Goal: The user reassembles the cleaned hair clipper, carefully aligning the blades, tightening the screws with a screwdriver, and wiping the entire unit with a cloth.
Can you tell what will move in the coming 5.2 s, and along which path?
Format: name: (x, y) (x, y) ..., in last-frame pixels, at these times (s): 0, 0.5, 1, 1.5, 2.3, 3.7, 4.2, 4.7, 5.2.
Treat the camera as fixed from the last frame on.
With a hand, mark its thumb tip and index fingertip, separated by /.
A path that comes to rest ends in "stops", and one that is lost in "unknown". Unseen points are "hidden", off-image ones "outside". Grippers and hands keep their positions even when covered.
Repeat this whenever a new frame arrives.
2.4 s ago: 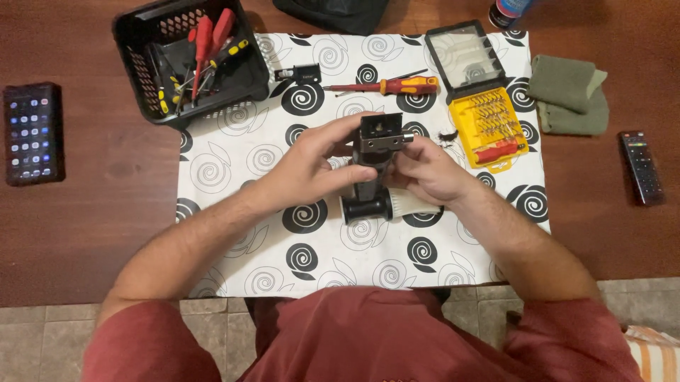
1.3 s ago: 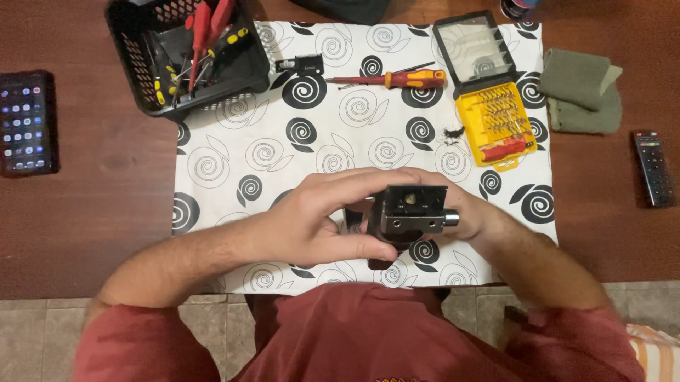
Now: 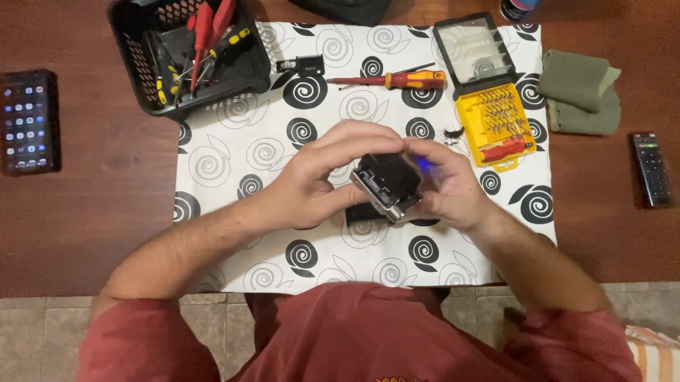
black hair clipper: (389, 185) (399, 184) (403, 183) (401, 182) (400, 181) (400, 182) (406, 187) (401, 181) (397, 175)
left hand: (382, 194)/(399, 141) (391, 192)/(404, 140) (394, 197)/(401, 138) (394, 197)/(402, 137) (394, 195)/(402, 137) (397, 198)/(402, 137) (397, 202)/(405, 147) (397, 197)/(404, 137) (393, 192)/(396, 131)
right hand: (419, 205)/(403, 149) (390, 190)/(372, 159) (398, 190)/(378, 170) (407, 193)/(382, 174) (400, 193)/(380, 180) (402, 190)/(389, 186) (405, 191)/(388, 185) (408, 193)/(387, 178) (411, 188)/(375, 184)

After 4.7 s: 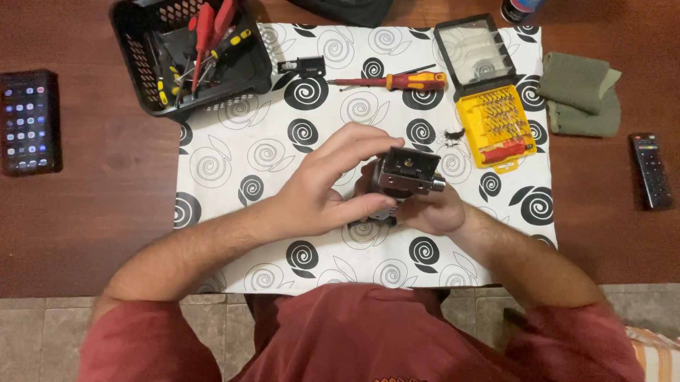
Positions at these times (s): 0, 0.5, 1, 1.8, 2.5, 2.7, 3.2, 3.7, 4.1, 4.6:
black hair clipper: (402, 183) (397, 176) (395, 172) (395, 172) (390, 161) (390, 161) (388, 161) (395, 175) stops
left hand: (397, 198)/(404, 138) (393, 193)/(397, 132) (392, 188)/(395, 130) (390, 187)/(395, 127) (383, 170)/(393, 120) (381, 171)/(391, 120) (376, 169)/(388, 119) (392, 194)/(388, 132) stops
right hand: (409, 194)/(387, 179) (411, 189)/(375, 185) (406, 191)/(371, 189) (411, 182)/(368, 181) (412, 181)/(377, 163) (409, 181)/(378, 157) (412, 183)/(382, 143) (407, 192)/(374, 173) (408, 179)/(374, 184) (404, 175)/(371, 192)

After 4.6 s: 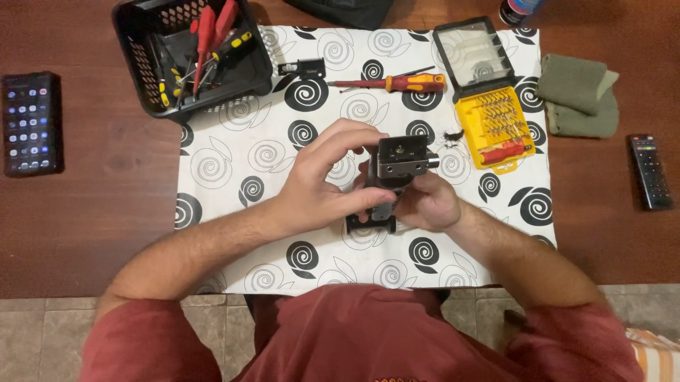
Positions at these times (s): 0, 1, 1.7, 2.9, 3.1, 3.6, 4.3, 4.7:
black hair clipper: (394, 175) (388, 172) (382, 162) (373, 151) (370, 150) (335, 137) (324, 142) (344, 153)
neck brush with black handle and pale bristles: (390, 223) (390, 223) (390, 223) (390, 223) (390, 223) (389, 219) (439, 87) (427, 40)
left hand: (393, 191)/(387, 134) (388, 181)/(380, 124) (384, 169)/(376, 117) (384, 168)/(381, 120) (384, 170)/(378, 136) (338, 141)/(360, 124) (324, 163)/(335, 140) (342, 172)/(359, 152)
right hand: (404, 175)/(371, 192) (404, 175)/(366, 185) (399, 178)/(364, 168) (382, 177)/(374, 145) (366, 189)/(376, 152) (388, 248)/(377, 198) (446, 114)/(442, 58) (438, 61)/(431, 26)

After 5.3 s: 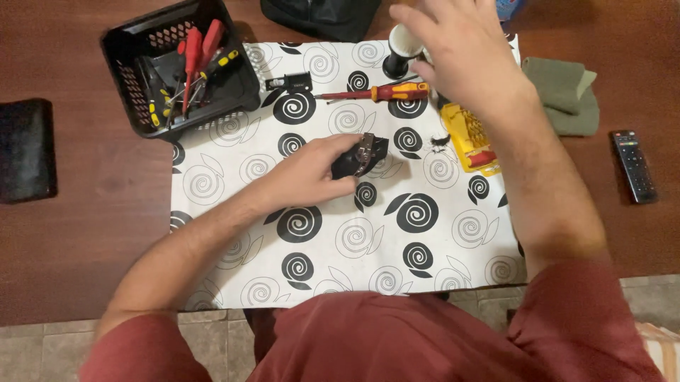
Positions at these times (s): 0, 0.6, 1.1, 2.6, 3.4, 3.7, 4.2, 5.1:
black hair clipper: (354, 159) (297, 174) (276, 164) (333, 117) (338, 124) (345, 127) (328, 149) (321, 119)
neck brush with black handle and pale bristles: (404, 45) (417, 33) stops
olive green cloth: (561, 95) (413, 39) (440, 22) (412, 74) (388, 119) (406, 97) (370, 101) (337, 121)
left hand: (351, 180)/(366, 159) (303, 191)/(310, 163) (285, 176)/(292, 154) (349, 145)/(330, 77) (350, 144)/(336, 98) (359, 136)/(354, 103) (325, 111)/(331, 99) (306, 92)/(330, 102)
right hand: (419, 65)/(399, 13) (417, 80)/(415, 31) (442, 42)/(449, 38) (432, 96)/(421, 28) (372, 122)/(376, 107) (381, 95)/(383, 82) (347, 144)/(343, 127) (332, 167)/(312, 154)

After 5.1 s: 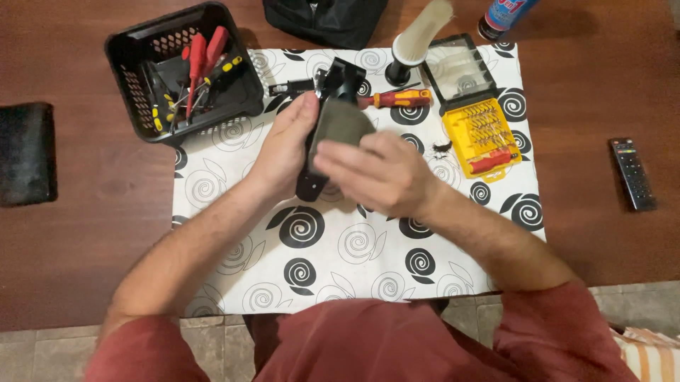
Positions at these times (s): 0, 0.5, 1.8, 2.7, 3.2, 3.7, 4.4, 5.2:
black hair clipper: (323, 125) (325, 116) (313, 113) (324, 137) (327, 108) (318, 94) (312, 85) (337, 135)
olive green cloth: (342, 129) (336, 150) (357, 163) (361, 99) (356, 103) (348, 112) (339, 136) (361, 64)
left hand: (308, 99)/(331, 109) (305, 85)/(338, 97) (280, 72)/(328, 82) (327, 112)/(335, 72) (317, 97)/(319, 70) (308, 88)/(302, 61) (290, 78)/(294, 60) (332, 111)/(338, 91)
right hand: (334, 173)/(314, 160) (330, 189)/(307, 178) (369, 131)/(357, 112) (356, 151)/(342, 110) (346, 155)/(336, 117) (337, 160)/(328, 129) (334, 184)/(319, 156) (350, 119)/(336, 75)

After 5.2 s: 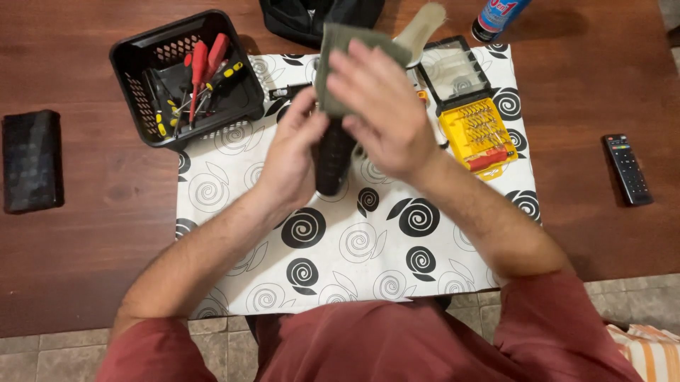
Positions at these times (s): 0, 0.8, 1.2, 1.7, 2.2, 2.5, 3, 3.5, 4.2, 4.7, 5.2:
black hair clipper: (335, 138) (346, 135) (324, 116) (312, 90) (316, 91) (290, 85) (291, 86) (280, 79) (292, 97) (302, 97) (321, 57)
olive green cloth: (356, 69) (370, 81) (348, 139) (338, 125) (334, 126) (353, 117) (338, 123) (328, 122) (323, 132) (339, 147) (359, 101)
left hand: (329, 114)/(335, 96) (338, 120)/(346, 101) (304, 104)/(319, 84) (292, 77)/(309, 60) (295, 78)/(316, 66) (258, 67)/(306, 74) (269, 66)/(295, 65) (243, 61)/(316, 49) (260, 73)/(347, 69) (271, 57)/(353, 65) (291, 31)/(368, 21)
right hand: (346, 122)/(332, 80) (375, 115)/(371, 64) (351, 162)/(348, 118) (329, 172)/(322, 135) (337, 153)/(333, 110) (309, 168)/(306, 132) (301, 175)/(297, 138) (296, 184)/(286, 132) (314, 183)/(301, 133) (316, 216)/(294, 172) (325, 162)/(310, 114)

